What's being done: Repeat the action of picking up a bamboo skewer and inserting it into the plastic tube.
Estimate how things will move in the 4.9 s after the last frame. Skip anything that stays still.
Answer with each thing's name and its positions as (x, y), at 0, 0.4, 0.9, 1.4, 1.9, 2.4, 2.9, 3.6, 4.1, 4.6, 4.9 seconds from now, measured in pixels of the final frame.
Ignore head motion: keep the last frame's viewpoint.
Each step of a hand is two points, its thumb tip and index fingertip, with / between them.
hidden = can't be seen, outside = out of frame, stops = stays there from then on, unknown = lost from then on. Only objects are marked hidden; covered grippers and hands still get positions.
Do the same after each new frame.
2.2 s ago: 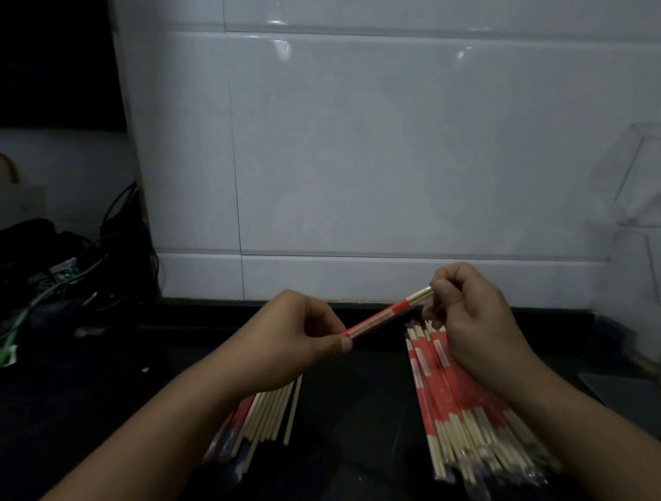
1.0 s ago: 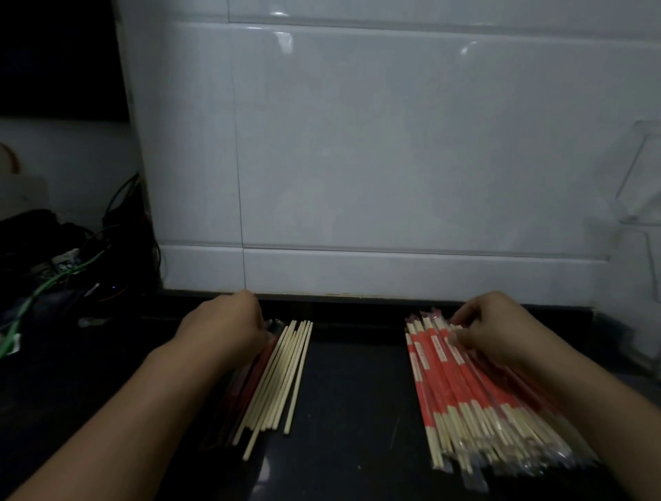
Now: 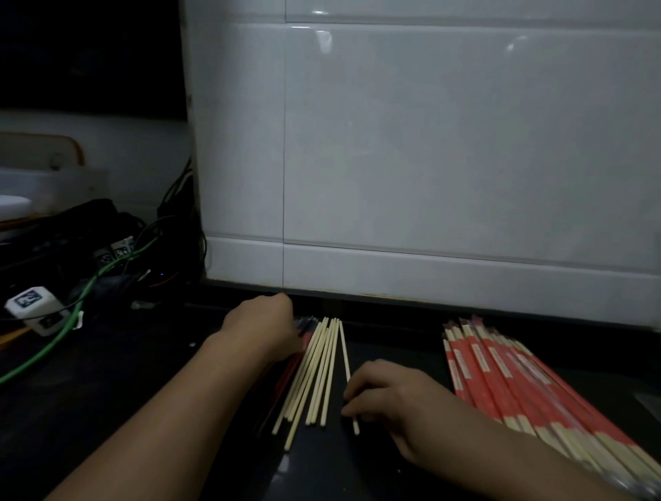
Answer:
red and clear plastic sleeve: (287, 372) (302, 309) (369, 298) (367, 261) (326, 299) (319, 315) (321, 323) (325, 330) (324, 332) (322, 292) (300, 290)
bamboo skewer: (348, 374) (364, 387) (459, 314) (453, 320) (453, 323) (513, 264) (512, 267) (493, 277) (323, 333) (323, 294) (301, 296)
left hand: (309, 333)/(286, 328) (314, 271)/(320, 286) (367, 266)/(374, 276) (324, 243)/(305, 232) (408, 317)/(414, 307) (376, 288)/(383, 300) (380, 292)/(386, 305) (393, 301)/(396, 312) (396, 301)/(402, 311) (316, 208)/(333, 211) (286, 204)/(302, 209)
right hand: (361, 413)/(338, 418) (364, 414)/(346, 420) (430, 312)/(423, 292) (418, 311)/(410, 323) (414, 317)/(410, 314) (592, 241)/(605, 215) (582, 242)/(595, 218) (563, 246)/(570, 220) (399, 347)/(386, 289) (355, 419)/(310, 399) (346, 407)/(304, 380)

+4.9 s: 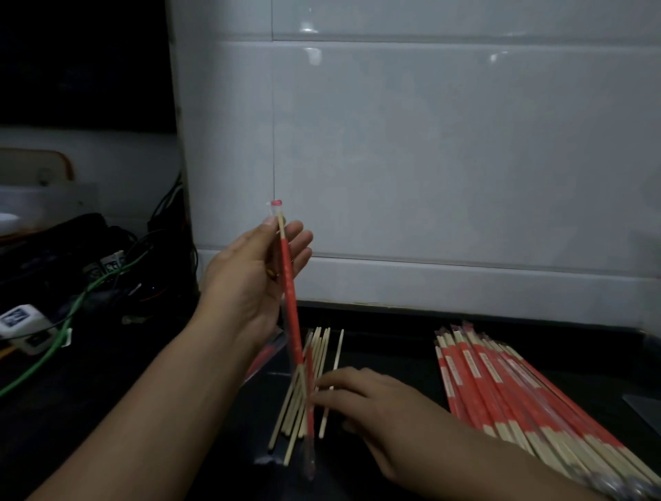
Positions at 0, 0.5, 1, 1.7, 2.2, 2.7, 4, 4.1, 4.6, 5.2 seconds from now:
red and clear plastic sleeve: (290, 302) (282, 287) (310, 340) (311, 340) (313, 347) (326, 340) (375, 335) (381, 337) (408, 345) (483, 394)
bamboo skewer: (291, 308) (282, 289) hidden hidden hidden hidden (373, 334) (379, 336) (406, 344) hidden
bamboo skewer: (333, 382) (362, 405) (496, 277) (488, 284) (481, 287) (403, 308) (375, 339) (381, 340) (409, 347) hidden
red and clear plastic sleeve: (309, 387) (309, 387) (309, 387) (309, 387) (309, 387) (309, 387) (309, 387) (309, 387) (309, 387) (311, 401)
left hand: (275, 217)/(291, 221) (285, 213)/(299, 216) (376, 310)/(379, 321) (381, 312)/(382, 322) (380, 317)/(384, 326) (384, 311)/(387, 320) (394, 331)/(395, 334) (391, 333)/(391, 337) (405, 308)/(403, 319) (320, 372)/(320, 341)
right hand: (338, 419)/(296, 393) (344, 430)/(331, 432) (572, 258)/(583, 229) (556, 263)/(565, 237) (544, 264)/(550, 237) (485, 273)/(477, 256) (448, 300)/(438, 315) (452, 298)/(443, 312) (442, 296)/(424, 306) (450, 318)/(452, 325)

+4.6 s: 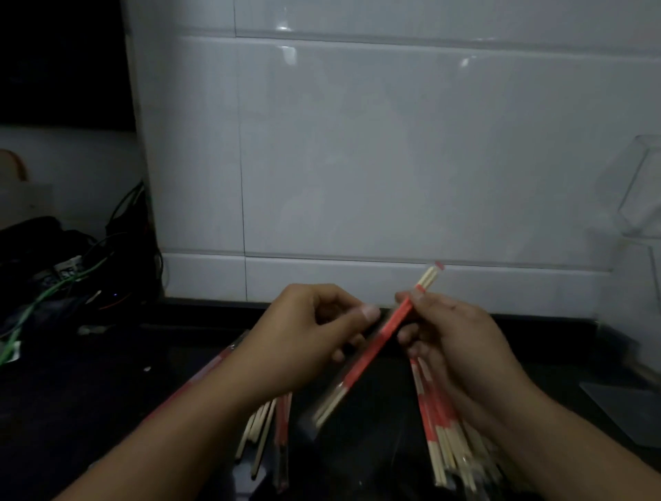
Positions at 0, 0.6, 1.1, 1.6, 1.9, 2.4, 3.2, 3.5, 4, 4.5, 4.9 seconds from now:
red and clear plastic sleeve: (376, 344) (450, 389) hidden hidden hidden hidden hidden hidden hidden hidden hidden
red and clear plastic sleeve: (283, 409) (279, 405) (348, 327) (320, 284) (314, 315) (269, 333) (260, 323) (261, 322) (279, 337) (284, 347) (288, 352)
bamboo skewer: hidden hidden hidden hidden hidden (291, 396) (309, 420) (317, 403) (481, 270) (462, 280) (458, 282)
left hand: (371, 307)/(369, 319) (290, 376)/(291, 344) (357, 308)/(356, 244) (316, 266)/(295, 221) (351, 311)/(357, 263) (357, 333)/(361, 326) (325, 296)/(330, 301) (326, 298)/(331, 303) (339, 314)/(343, 321) (347, 322)/(351, 328) (350, 323)/(354, 329)
right hand: (408, 295)/(391, 304) (419, 315)/(421, 322) (345, 336)/(341, 368) (345, 354)/(337, 375) (364, 353)/(369, 368) (355, 341)/(349, 343) (312, 459)/(290, 451) (293, 407)/(278, 405) (536, 253)/(558, 222) (514, 260)/(533, 229) (509, 260)/(527, 226)

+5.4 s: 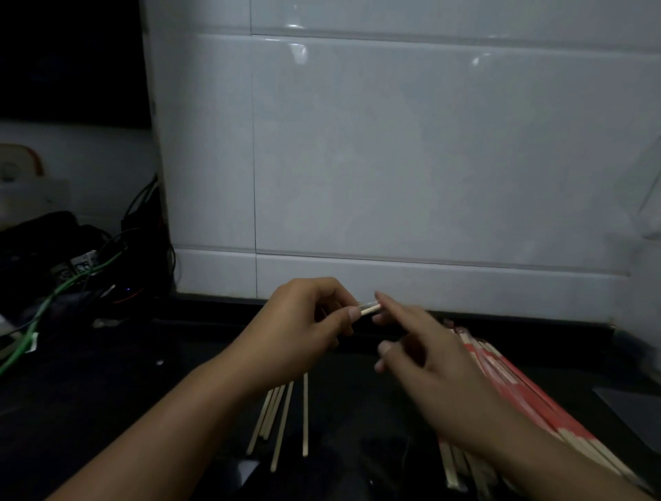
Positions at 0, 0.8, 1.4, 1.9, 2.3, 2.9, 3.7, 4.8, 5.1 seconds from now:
red and clear plastic sleeve: (292, 336) (289, 331) (284, 328) (285, 329) (296, 342) (298, 348) (297, 349) (333, 358) (345, 348)
bamboo skewer: (292, 336) (289, 331) (284, 328) (285, 329) (297, 344) (297, 350) (297, 351) (334, 361) (347, 350)
bamboo skewer: (306, 401) (313, 395) (319, 410) (430, 324) (494, 275) (468, 286) (298, 346) (333, 356) (346, 346)
left hand: (359, 310)/(361, 314) (341, 291)/(344, 298) (335, 289)/(338, 297) (337, 290)/(338, 299) (355, 317)/(354, 322) (362, 323)/(362, 328) (367, 323)/(369, 325) (384, 339)/(384, 338) (375, 338)/(377, 343)
right hand: (383, 341)/(373, 287) (323, 441)/(293, 431) (319, 457)/(293, 450) (373, 337)/(356, 326) (566, 258)/(570, 235) (544, 257)/(546, 236) (373, 339)/(365, 292) (411, 313)/(406, 290) (421, 292)/(407, 296)

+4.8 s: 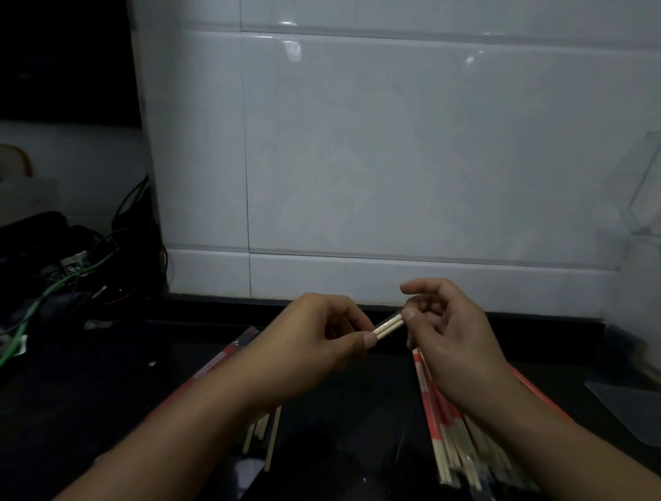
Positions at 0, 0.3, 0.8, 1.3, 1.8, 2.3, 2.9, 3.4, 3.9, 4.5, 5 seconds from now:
red and clear plastic sleeve: (325, 356) (338, 346) (354, 336) (367, 313) (462, 366) hidden hidden hidden hidden hidden hidden
bamboo skewer: (326, 359) (339, 348) (355, 338) (368, 315) (464, 368) hidden hidden hidden hidden hidden hidden
bamboo skewer: (324, 354) (337, 344) (353, 334) (365, 311) (460, 368) hidden hidden hidden hidden hidden hidden
red and clear plastic sleeve: hidden hidden hidden hidden hidden hidden (224, 400) (225, 393) (292, 286) (293, 285) (314, 291)
bamboo skewer: hidden hidden (279, 410) (279, 410) (279, 410) (279, 410) (285, 412) (303, 399) (386, 347) (384, 338) (413, 327)
left hand: (376, 337)/(376, 336) (368, 336)/(370, 341) (364, 336)/(368, 340) (368, 319)/(365, 327) (324, 301)/(319, 326) (257, 348)/(241, 338) (258, 351)/(244, 339) (264, 346)/(244, 345) (269, 248)/(276, 253) (264, 249)/(268, 253) (312, 248)/(304, 211)
right hand: (403, 310)/(398, 288) (414, 290)/(400, 293) (421, 288)/(422, 317) (455, 259)/(427, 268) (446, 340)/(450, 345) (381, 348)/(366, 336) (294, 463)/(277, 458) (309, 451)/(289, 436) (348, 352)/(342, 329) (349, 335)/(344, 346) (382, 319)/(386, 328)

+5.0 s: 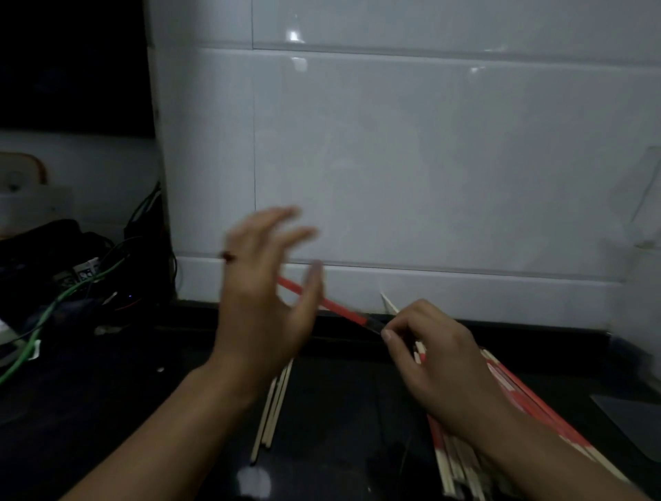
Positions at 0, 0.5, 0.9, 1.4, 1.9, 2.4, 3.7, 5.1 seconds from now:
red and clear plastic sleeve: (320, 301) (291, 329) (290, 342) (292, 348) (300, 342) (279, 329) (277, 331) (295, 350)
bamboo skewer: (418, 339) (426, 297) (481, 279) (467, 288) (349, 327) (279, 329) (276, 331) (294, 354)
bamboo skewer: hidden hidden hidden hidden hidden (281, 393) (402, 335) (465, 285)
left hand: (319, 260)/(312, 224) (351, 301)/(355, 300) (345, 318)/(348, 326) (348, 321)/(354, 330) (358, 317)/(363, 323) (306, 264)/(311, 271) (329, 290)/(328, 299) (353, 326)/(351, 332)
right hand: (387, 329)/(391, 339) (445, 277)/(438, 268) (544, 258)/(530, 250) (528, 260)/(511, 251) (437, 288)/(439, 257) (339, 391)/(305, 365) (431, 278)/(443, 252) (537, 261)/(548, 239)

